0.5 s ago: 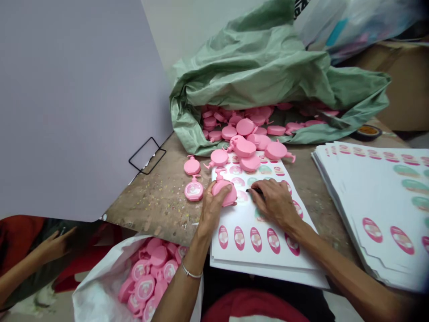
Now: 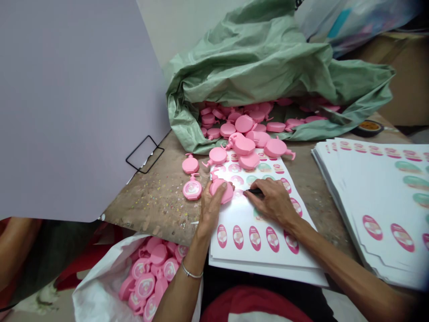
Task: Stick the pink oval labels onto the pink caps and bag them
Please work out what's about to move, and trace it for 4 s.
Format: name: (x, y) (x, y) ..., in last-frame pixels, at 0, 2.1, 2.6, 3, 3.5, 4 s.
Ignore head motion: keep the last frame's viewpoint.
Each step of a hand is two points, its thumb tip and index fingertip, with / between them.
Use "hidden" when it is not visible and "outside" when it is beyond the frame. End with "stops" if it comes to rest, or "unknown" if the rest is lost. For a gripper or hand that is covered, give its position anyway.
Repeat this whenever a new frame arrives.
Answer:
pink plastic cap: (223, 191) (233, 200) (234, 199) (235, 204) (237, 209) (191, 188)
pink plastic cap: (244, 146) (244, 146) (244, 146) (244, 146) (244, 146) (249, 161)
pink plastic cap: (192, 190) (192, 190) (192, 190) (192, 190) (192, 190) (177, 178)
small black blade tool: (253, 191) (260, 194) (260, 193) (261, 193) (256, 174) (264, 164)
left hand: (226, 184)/(223, 180) (213, 176)/(235, 182) (214, 176)/(236, 179) unknown
right hand: (245, 192)/(252, 192) (244, 194)/(241, 189) (245, 194)/(241, 188) (246, 194)/(242, 189) (238, 189)/(249, 160) (244, 166)/(254, 164)

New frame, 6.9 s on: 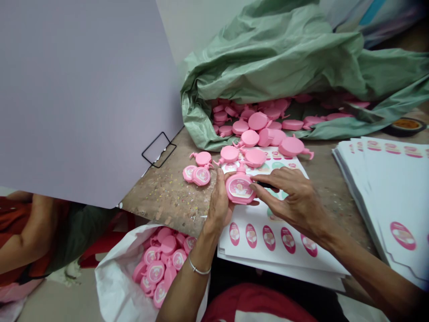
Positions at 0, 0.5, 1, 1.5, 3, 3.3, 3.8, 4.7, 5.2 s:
pink plastic cap: (240, 189) (240, 188) (241, 189) (244, 190) (206, 198) stops
pink plastic cap: (255, 157) (255, 157) (255, 157) (255, 157) (231, 182) (240, 181) (240, 183) stops
small black blade tool: (268, 185) (269, 186) (269, 186) (273, 183) (282, 169) (266, 175) (264, 176) (273, 183) (273, 182)
left hand: (221, 167)/(240, 170) (220, 167)/(241, 170) (223, 168)/(244, 169) (253, 190)/(249, 174) (237, 174)/(231, 171) (246, 170)/(242, 170) unknown
right hand: (254, 185)/(250, 180) (254, 185)/(251, 180) (255, 186)/(251, 182) (257, 183)/(256, 170) (269, 171)/(269, 169) (263, 173)/(263, 174) (258, 177)/(261, 177) (253, 181)/(248, 179) (254, 181)/(251, 179)

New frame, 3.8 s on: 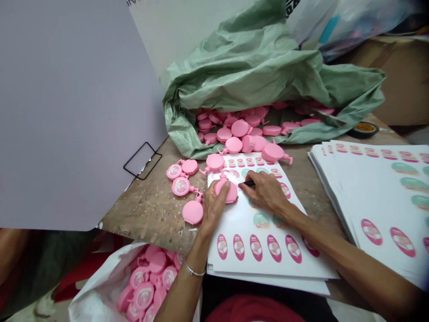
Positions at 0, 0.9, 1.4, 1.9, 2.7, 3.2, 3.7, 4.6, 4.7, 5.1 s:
pink plastic cap: (225, 193) (227, 196) (228, 196) (229, 197) (186, 199) (186, 187) stops
pink plastic cap: (215, 162) (215, 162) (215, 162) (215, 162) (220, 185) (223, 203) (193, 196) (212, 196) stops
small black blade tool: (248, 183) (254, 193) (254, 192) (251, 190) (204, 172) (227, 173) (231, 177) (236, 186) (234, 185) (242, 178)
right hand: (242, 184)/(246, 185) (235, 192)/(232, 190) (236, 192)/(234, 190) (236, 191)/(236, 184) (204, 171)/(204, 172) (216, 169)/(223, 180) (230, 172)/(234, 182) (230, 187)/(233, 187) (228, 187)/(231, 186) (233, 178)/(237, 178)

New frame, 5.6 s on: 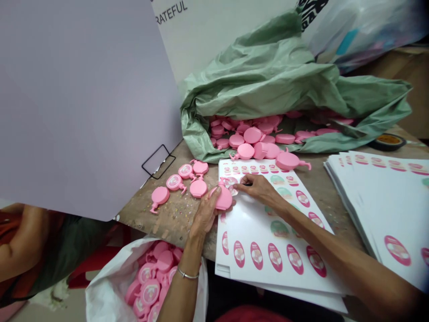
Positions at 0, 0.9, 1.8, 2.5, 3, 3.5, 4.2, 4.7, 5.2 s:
pink plastic cap: (223, 199) (233, 199) (232, 200) (211, 210) (188, 206) (183, 211) stops
pink plastic cap: (200, 168) (200, 168) (200, 168) (200, 168) (198, 167) (211, 189) (235, 205) (234, 193) (236, 194)
small black blade tool: (246, 183) (263, 198) (260, 198) (238, 177) hidden hidden (282, 201) (259, 188) (262, 191)
white sheet of oval labels: (272, 224) (272, 224) (272, 224) (272, 224) (272, 224) (272, 224) (271, 232) (270, 238) (270, 238)
left hand: (223, 188)/(227, 189) (215, 187)/(235, 184) (213, 187)/(232, 184) (206, 199)/(210, 200) (188, 199)/(185, 190) (211, 181)/(214, 177) (236, 194)/(236, 195) (235, 182)/(237, 183) (238, 183)/(239, 184)
right hand: (234, 183)/(243, 186) (243, 196)/(242, 192) (241, 197)/(241, 192) (223, 182)/(229, 171) (191, 170)/(202, 166) (218, 176)/(224, 187) (279, 204)/(284, 192) (257, 186)/(257, 188) (255, 191)/(257, 194)

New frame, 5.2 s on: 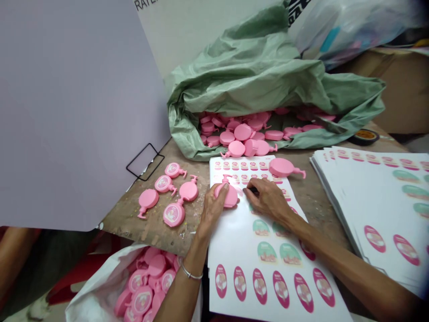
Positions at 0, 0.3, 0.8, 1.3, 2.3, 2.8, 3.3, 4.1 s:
pink plastic cap: (227, 195) (227, 195) (219, 197) (225, 196) (231, 203) (231, 203) (230, 204) (227, 206)
small black blade tool: (253, 190) (252, 185) (251, 179) (248, 184) (261, 197) (261, 197) (261, 196) (251, 184)
left hand: (229, 184)/(230, 184) (228, 186)/(228, 185) (218, 186)/(221, 186) (222, 185)/(225, 188) (210, 188)/(230, 185) (210, 188)/(231, 185) unknown
right hand: (246, 189)/(249, 192) (240, 184)/(248, 187) (236, 182)/(249, 186) (243, 185)/(246, 186) (241, 197)/(237, 196) (240, 196)/(238, 197) (240, 196)/(238, 196) (237, 195)/(248, 169)

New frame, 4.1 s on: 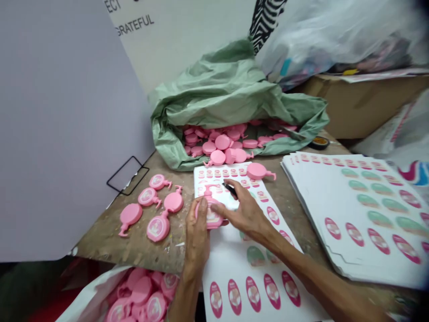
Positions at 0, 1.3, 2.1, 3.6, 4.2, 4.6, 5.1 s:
pink plastic cap: (210, 213) (140, 212) stops
pink plastic cap: (256, 172) (198, 212) hidden (210, 212) stops
small black blade tool: (231, 190) (220, 195) (220, 195) (234, 204) stops
left hand: (207, 201)/(209, 197) (202, 206)/(199, 197) unknown
right hand: (219, 201)/(228, 176) (218, 194)/(219, 196) (214, 197)/(219, 197) (215, 206)/(214, 203) stops

